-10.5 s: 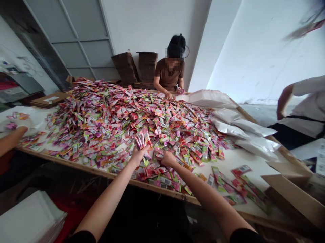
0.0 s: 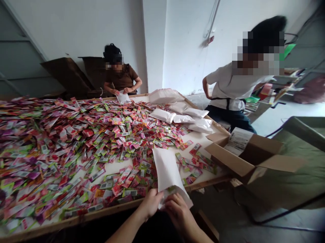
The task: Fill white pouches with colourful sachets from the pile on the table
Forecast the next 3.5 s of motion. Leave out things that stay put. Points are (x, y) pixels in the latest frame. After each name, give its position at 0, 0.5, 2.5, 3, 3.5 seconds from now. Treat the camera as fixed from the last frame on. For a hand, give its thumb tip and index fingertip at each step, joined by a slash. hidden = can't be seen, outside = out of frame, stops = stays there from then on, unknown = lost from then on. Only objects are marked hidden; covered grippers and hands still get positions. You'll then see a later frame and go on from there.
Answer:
left hand: (165, 190)/(167, 193) (148, 190)/(153, 187) outside (124, 153)/(123, 147) (118, 163)/(115, 158)
right hand: (167, 208)/(163, 209) (203, 216)/(197, 199) (164, 174)/(163, 170) (161, 165)/(159, 162) (125, 159)/(131, 147)

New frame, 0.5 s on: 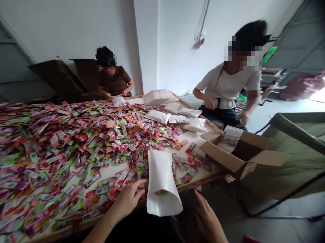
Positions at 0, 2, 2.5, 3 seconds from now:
left hand: (145, 193)/(150, 189) outside (119, 156)/(118, 150) (113, 167)/(111, 162)
right hand: (200, 215)/(194, 198) (161, 175)/(159, 172) (157, 167)/(155, 164) (121, 163)/(127, 150)

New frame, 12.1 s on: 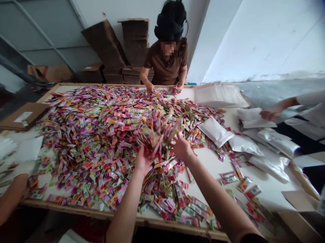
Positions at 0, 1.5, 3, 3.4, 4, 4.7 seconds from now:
small bunch of colourful sachets: hidden hidden (195, 177) (198, 179) (202, 181) (196, 171)
left hand: (139, 144)/(146, 143) (168, 195)/(161, 183) (174, 199)/(172, 192) (180, 203)/(181, 201) (173, 207)/(176, 206) (184, 207)/(187, 198)
right hand: (179, 130)/(172, 126) (171, 195)/(169, 182) (194, 182)/(193, 179) unknown

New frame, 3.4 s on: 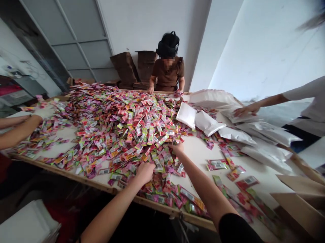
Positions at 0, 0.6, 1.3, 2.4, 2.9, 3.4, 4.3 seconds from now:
small bunch of colourful sachets: (178, 154) (181, 157) (176, 146) hidden (188, 169) (197, 167) (175, 140)
small bunch of colourful sachets: hidden hidden hidden (147, 152) (161, 161) (152, 146) (163, 139)
left hand: (154, 171)/(156, 169) (145, 173)/(148, 173) (156, 173)/(161, 167) (155, 157)/(153, 155) (165, 170)/(162, 159) (159, 150)/(158, 147) (163, 142)/(163, 141)

